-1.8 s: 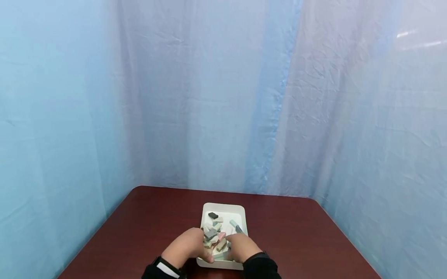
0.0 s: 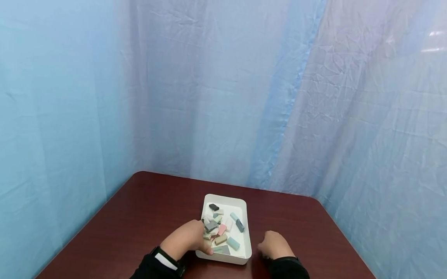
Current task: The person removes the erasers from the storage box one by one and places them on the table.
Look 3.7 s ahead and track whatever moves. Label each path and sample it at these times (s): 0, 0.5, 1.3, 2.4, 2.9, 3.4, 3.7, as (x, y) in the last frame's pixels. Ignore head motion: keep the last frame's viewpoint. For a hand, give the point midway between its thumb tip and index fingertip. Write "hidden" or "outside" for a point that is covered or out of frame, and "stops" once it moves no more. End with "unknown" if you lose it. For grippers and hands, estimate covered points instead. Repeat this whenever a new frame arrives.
teal eraser: (233, 243) hidden hidden (269, 252) (269, 254) (272, 248) (272, 248)

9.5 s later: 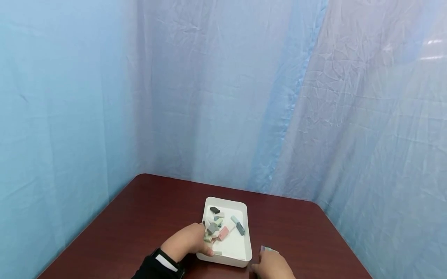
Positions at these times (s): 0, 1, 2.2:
sage green eraser: (217, 253) hidden (263, 231)
right hand: (257, 264) (215, 254) (264, 228)

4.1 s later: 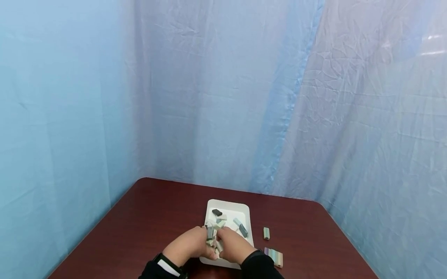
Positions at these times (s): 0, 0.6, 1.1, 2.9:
white eraser: hidden (270, 211) (277, 230) (279, 233)
right hand: (219, 247) (268, 211) (276, 232) (221, 249)

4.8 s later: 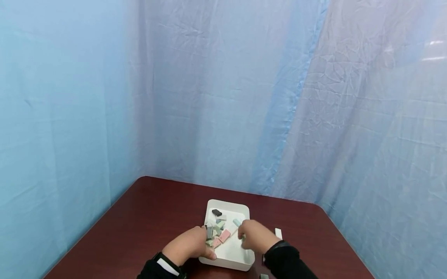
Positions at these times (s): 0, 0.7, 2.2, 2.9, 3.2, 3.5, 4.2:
small pale green eraser: (243, 238) hidden (305, 250) stops
pink eraser: (225, 236) (225, 236) (225, 236) (227, 238) (229, 241) (244, 241) (276, 241)
right hand: (243, 243) (302, 246) (231, 240) (229, 246) (231, 247) (241, 240) (278, 243)

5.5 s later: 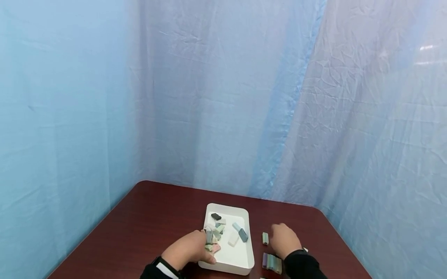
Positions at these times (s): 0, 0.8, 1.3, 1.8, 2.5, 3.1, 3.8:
long white eraser: (233, 239) (229, 245) (235, 242) hidden hidden (293, 249) (293, 249)
right hand: (270, 238) (227, 248) (235, 245) unknown

